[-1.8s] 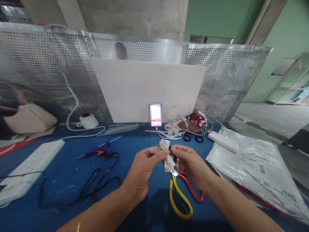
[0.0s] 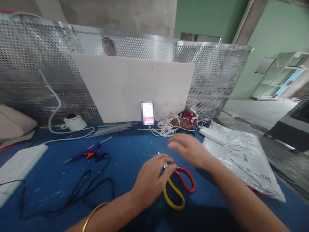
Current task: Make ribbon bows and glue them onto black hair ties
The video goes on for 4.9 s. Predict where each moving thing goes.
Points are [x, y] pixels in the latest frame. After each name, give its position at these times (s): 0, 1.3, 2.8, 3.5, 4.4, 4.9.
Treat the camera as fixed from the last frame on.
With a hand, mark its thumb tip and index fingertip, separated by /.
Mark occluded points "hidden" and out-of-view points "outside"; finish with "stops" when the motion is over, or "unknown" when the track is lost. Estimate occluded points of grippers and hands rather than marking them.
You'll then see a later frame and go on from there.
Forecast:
white ribbon strip: hidden hidden hidden hidden [162, 188] [151, 172]
left hand: [177, 168]/[177, 171] [184, 192]/[182, 190] [185, 197]/[182, 194] [188, 203]/[184, 203] [138, 191]/[159, 201] [143, 179]/[144, 185]

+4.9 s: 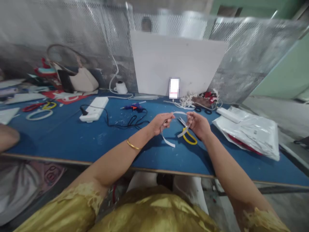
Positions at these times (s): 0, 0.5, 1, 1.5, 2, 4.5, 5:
white ribbon strip: [179, 113] [179, 111] [178, 113] [181, 116] [182, 118] [175, 127] [172, 128]
left hand: [174, 114]/[174, 119] [175, 117]/[175, 120] [175, 118]/[175, 121] [178, 123]/[177, 125] stops
right hand: [192, 113]/[189, 114] [187, 116]/[187, 116] [186, 118]/[186, 118] [189, 117]/[190, 117] [191, 116]/[190, 116] unknown

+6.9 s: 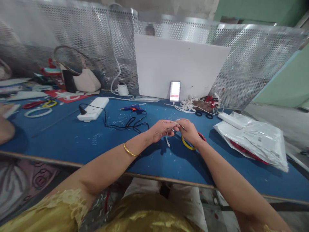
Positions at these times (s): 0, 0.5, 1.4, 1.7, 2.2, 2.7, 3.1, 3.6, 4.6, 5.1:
white ribbon strip: [174, 124] [177, 122] [172, 115] [171, 114] [171, 113] [171, 113] [177, 122] [181, 129] [176, 120] [182, 129]
left hand: [178, 124]/[179, 127] [178, 124]/[181, 126] [172, 115]/[174, 108] [170, 112]/[172, 106] [170, 115]/[170, 100] [170, 116]/[168, 98] [172, 127]/[176, 114] [175, 141]/[186, 131] [175, 132]/[183, 115] [175, 144]/[188, 131]
right hand: [179, 126]/[172, 124] [179, 122]/[178, 122] [180, 119]/[179, 124] [177, 121]/[174, 125] [175, 122]/[176, 126] [175, 122]/[174, 125] [182, 121]/[178, 119] [191, 113]/[187, 115] [191, 114]/[189, 114] [199, 110]/[197, 111]

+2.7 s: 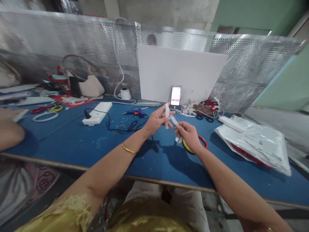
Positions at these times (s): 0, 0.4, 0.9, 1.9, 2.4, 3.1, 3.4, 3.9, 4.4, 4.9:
white ribbon strip: [172, 117] [179, 125] [182, 132] [177, 124] [183, 133] [176, 124] [175, 121] [174, 121] [181, 124] [168, 119]
left hand: [171, 119]/[169, 103] [174, 130]/[177, 117] [177, 144]/[187, 134] [176, 135]/[184, 119] [177, 147]/[189, 134] [174, 133]/[183, 118] [175, 130]/[180, 113] [176, 127]/[179, 111] [174, 126]/[177, 115] [178, 131]/[179, 115]
right hand: [177, 125]/[176, 128] [183, 125]/[179, 123] [192, 116]/[187, 118] [191, 117]/[190, 118] [199, 114]/[197, 115] [182, 125]/[183, 127] [179, 129]/[180, 129] [176, 131]/[173, 127] [220, 111]/[204, 117] [179, 125]/[178, 125]

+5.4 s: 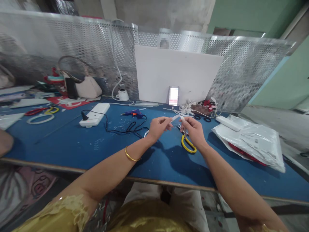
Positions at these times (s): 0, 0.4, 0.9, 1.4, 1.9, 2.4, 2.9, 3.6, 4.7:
white ribbon strip: [176, 118] [179, 121] [177, 130] [175, 126] [175, 125] [176, 127] [174, 123] [171, 118] [176, 128]
left hand: [173, 119]/[173, 120] [176, 123]/[178, 132] [178, 130]/[177, 134] [176, 123]/[177, 134] [175, 122]/[178, 130] [177, 133]/[181, 131] [175, 127]/[179, 121] [173, 123]/[172, 106] [176, 130]/[177, 116]
right hand: [182, 121]/[180, 122] [192, 118]/[191, 121] [186, 121]/[184, 116] [184, 122]/[180, 123] [185, 121]/[181, 119] [185, 121]/[181, 119] [182, 123]/[179, 123] [177, 124]/[174, 124] [179, 129]/[173, 124]

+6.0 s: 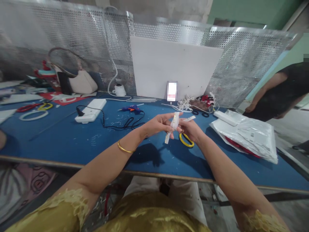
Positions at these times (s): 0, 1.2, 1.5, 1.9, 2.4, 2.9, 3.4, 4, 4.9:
white ribbon strip: [175, 122] [169, 114] [173, 117] [172, 121] [173, 127] [175, 126] [174, 125] [169, 114] [170, 117]
left hand: [175, 131]/[182, 114] [172, 120]/[171, 103] [173, 128]/[177, 111] [172, 128]/[177, 111] [174, 135]/[182, 122] [174, 135]/[181, 128] [173, 134]/[181, 119] [170, 121]/[172, 102] [171, 127]/[173, 108]
right hand: [176, 122]/[179, 125] [175, 122]/[176, 120] [193, 111]/[194, 110] [196, 110]/[196, 107] [178, 122]/[171, 116] [181, 118]/[175, 117] [179, 119]/[174, 121] [176, 118]/[175, 120] [176, 118]/[176, 120]

